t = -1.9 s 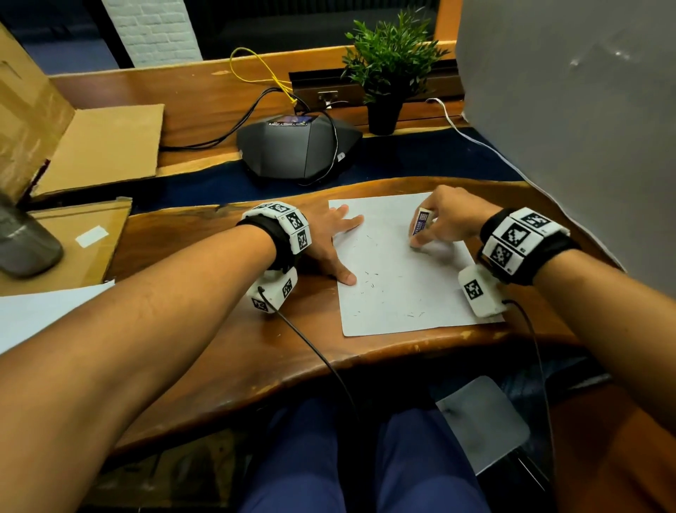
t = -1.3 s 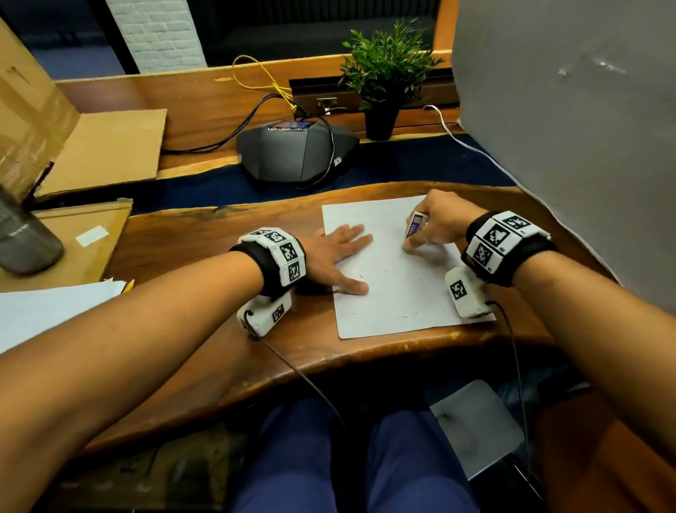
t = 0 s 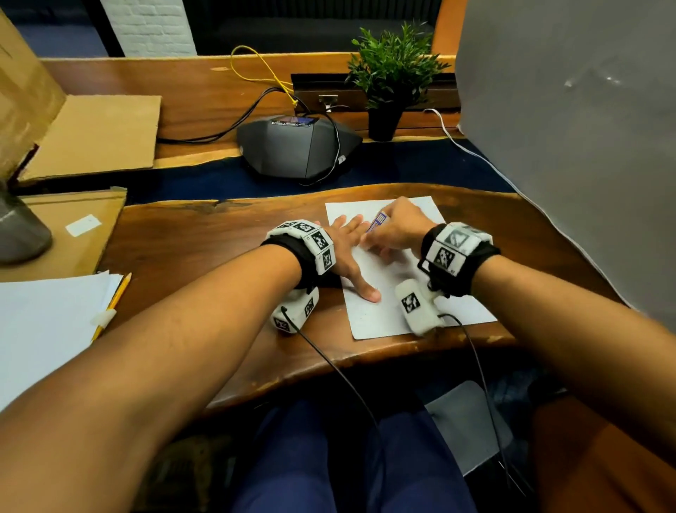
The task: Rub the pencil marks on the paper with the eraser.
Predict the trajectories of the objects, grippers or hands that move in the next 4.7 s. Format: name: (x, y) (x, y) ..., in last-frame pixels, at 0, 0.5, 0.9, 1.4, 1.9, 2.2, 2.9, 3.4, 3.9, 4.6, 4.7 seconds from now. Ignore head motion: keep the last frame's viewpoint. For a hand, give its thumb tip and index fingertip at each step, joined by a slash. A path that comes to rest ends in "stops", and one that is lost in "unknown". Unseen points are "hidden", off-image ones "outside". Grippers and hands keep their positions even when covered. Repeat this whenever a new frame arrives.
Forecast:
white sheet of paper: (401, 264) (400, 259) (398, 259) (399, 257) (401, 257) (401, 257) (402, 248) (483, 167) (505, 120) (321, 207) (307, 235)
white eraser in blue sleeve: (376, 224) (380, 227) (387, 222) (438, 227) (440, 229) (441, 228) (442, 224) (549, 156) (581, 123) (375, 217) (355, 238)
left hand: (375, 295)/(366, 221) (387, 292)/(365, 220) (387, 292)/(362, 219) (401, 261)/(389, 213) (367, 233)/(326, 208) (367, 231)/(329, 203) (355, 210)/(355, 209) (429, 140)/(436, 130) (427, 111)/(438, 101) (258, 186)/(256, 137) (243, 204)/(212, 151)
right hand: (365, 246)/(374, 239) (371, 246)/(382, 238) (371, 247)/(384, 237) (423, 245)/(440, 231) (424, 240)/(440, 229) (425, 240)/(441, 228) (421, 237)/(439, 231) (519, 160)/(527, 163) (551, 130)/(561, 117) (355, 240)/(367, 230) (340, 264)/(351, 251)

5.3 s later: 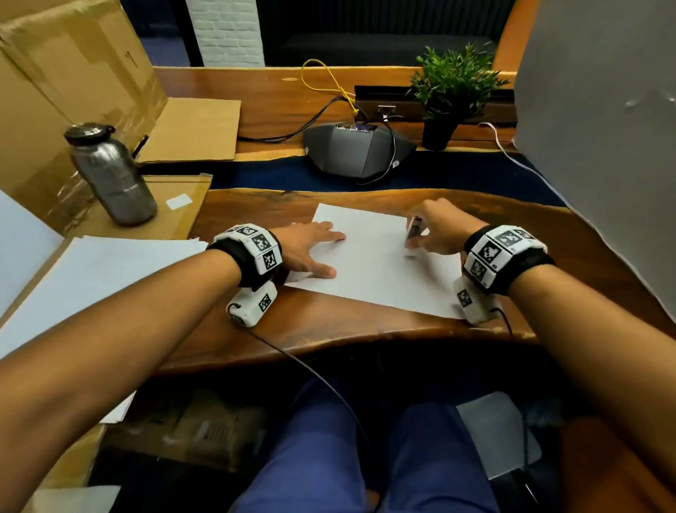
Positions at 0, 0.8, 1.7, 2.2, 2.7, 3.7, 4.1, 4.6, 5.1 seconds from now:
white sheet of paper: (380, 259) (386, 249) (366, 242) (377, 244) stops
white eraser in blue sleeve: (414, 228) (363, 258) (403, 245) (405, 246) (405, 244) (399, 240) (396, 240) (398, 234) (395, 232)
left hand: (335, 271)/(342, 233) (340, 294)/(358, 241) (371, 287)/(350, 246) (359, 292)/(385, 240) (361, 293)/(385, 239) stops
right hand: (407, 247)/(408, 235) (359, 275)/(361, 267) (389, 259)/(395, 249) (390, 268)/(396, 260) (387, 267)/(391, 257) (381, 262)/(386, 253) (378, 262)/(384, 250) (378, 256)/(384, 247) (376, 253)/(383, 243)

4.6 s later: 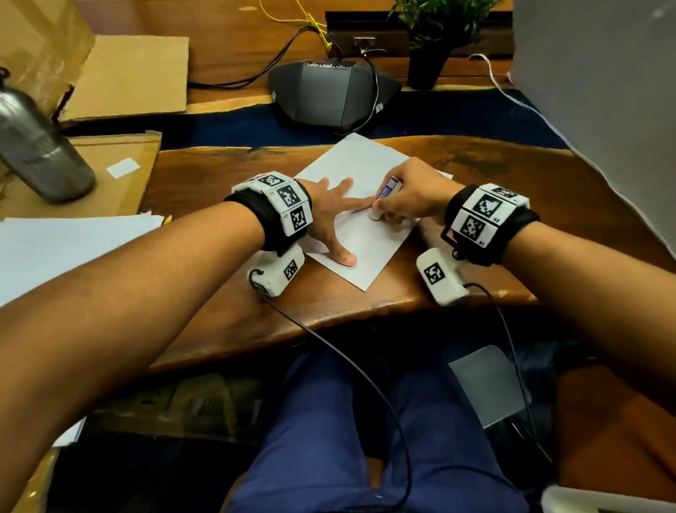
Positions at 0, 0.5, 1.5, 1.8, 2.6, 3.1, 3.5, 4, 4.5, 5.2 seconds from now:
white sheet of paper: (361, 207) (361, 207) (395, 210) (397, 212) (398, 218) stops
white eraser in blue sleeve: (388, 191) (384, 189) (400, 194) (361, 161) (350, 197) (373, 155) (371, 156) (352, 199) (370, 164) (377, 161)
left hand: (354, 265)/(371, 196) (353, 264)/(369, 198) (343, 238)/(347, 172) (343, 239)/(349, 172) (343, 241)/(350, 176) (343, 243)/(351, 173) (344, 244)/(351, 171) (341, 246)/(354, 168) (335, 246)/(358, 172) (336, 248)/(360, 169)
right hand: (367, 219)/(373, 207) (363, 216)/(370, 203) (391, 215)/(392, 207) (354, 186)/(360, 181) (348, 219)/(351, 213) (359, 180)/(368, 173) (358, 179)/(366, 173) (350, 224)/(353, 217) (360, 187)/(366, 182) (362, 188)/(372, 182)

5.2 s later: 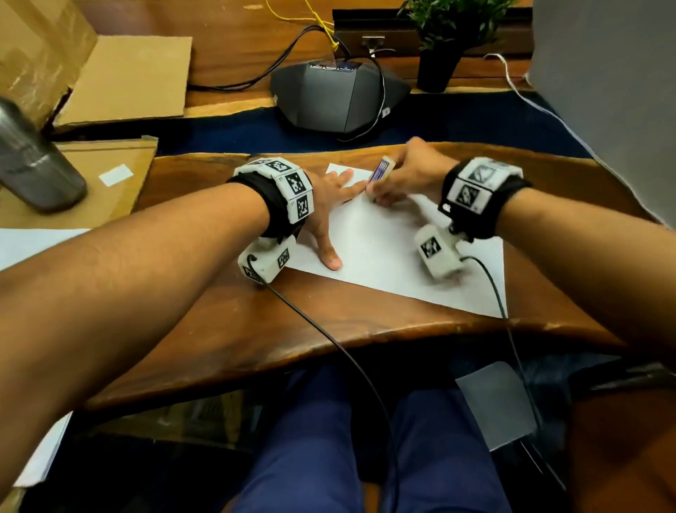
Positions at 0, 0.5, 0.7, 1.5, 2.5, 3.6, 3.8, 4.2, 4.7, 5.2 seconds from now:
white sheet of paper: (400, 238) (400, 238) (400, 238) (400, 238) (421, 237) (388, 219) (388, 216) (376, 219) stops
white eraser in blue sleeve: (380, 172) (371, 193) (379, 179) (385, 172) (426, 220) (404, 209) (413, 201) (422, 200) (412, 192) (403, 205)
left hand: (333, 266)/(362, 179) (332, 266)/(362, 179) (334, 270)/(364, 181) (333, 271)/(366, 180) (380, 302)/(344, 237) (381, 282)/(387, 203) (382, 282)/(387, 203) (392, 285)/(362, 228) (367, 263)/(396, 194) (367, 267)/(397, 198)
right hand: (363, 201)/(375, 194) (360, 218)/(367, 211) (368, 205)/(374, 200) (371, 196)/(378, 190) (418, 238)/(429, 230) (395, 235)/(404, 222) (403, 225)/(412, 214) (412, 226)/(418, 215) (401, 214)/(407, 203) (390, 229)/(397, 221)

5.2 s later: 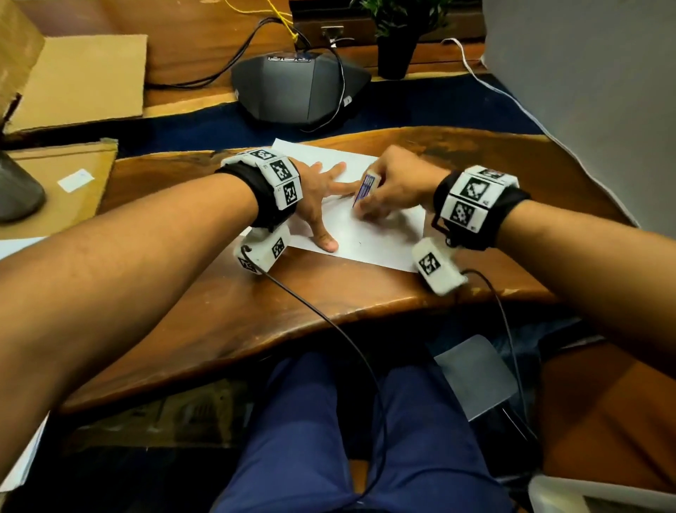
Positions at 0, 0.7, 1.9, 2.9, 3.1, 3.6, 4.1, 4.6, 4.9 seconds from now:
white sheet of paper: (344, 204) (344, 204) (344, 204) (344, 204) (344, 204) (362, 203) (390, 203) stops
white eraser in blue sleeve: (365, 189) (347, 221) (358, 212) (366, 191) (370, 206) (415, 204) (396, 203) (343, 190) (340, 184)
left hand: (335, 252)/(361, 183) (328, 258)/(359, 186) (327, 258)/(360, 185) (326, 256)/(361, 183) (324, 255)/(363, 181) (330, 242)/(348, 177) (360, 257)/(335, 187) (348, 267)/(341, 181) (347, 266)/(340, 179)
right hand: (355, 214)/(362, 205) (342, 242)/(347, 232) (350, 237)/(355, 227) (356, 218)/(362, 208) (362, 233)/(366, 223) (404, 224)/(412, 212) (393, 227)/(399, 213) (337, 216)/(341, 206) (332, 209)/(341, 196)

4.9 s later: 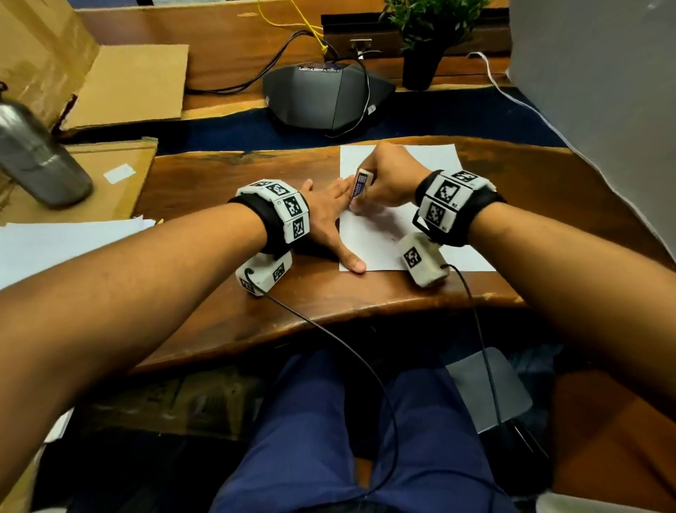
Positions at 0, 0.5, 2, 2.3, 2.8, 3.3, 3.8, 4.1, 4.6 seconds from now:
white eraser in blue sleeve: (360, 186) (361, 216) (372, 184) (377, 184) (374, 218) (380, 180) (376, 222) (377, 207) (379, 215)
right hand: (351, 210)/(360, 198) (353, 241)/(358, 228) (360, 209)/(365, 196) (363, 213)/(368, 199) (367, 244)/(368, 234) (366, 204)/(373, 191) (372, 245)/(369, 233) (370, 230)/(371, 218) (376, 240)/(373, 229)

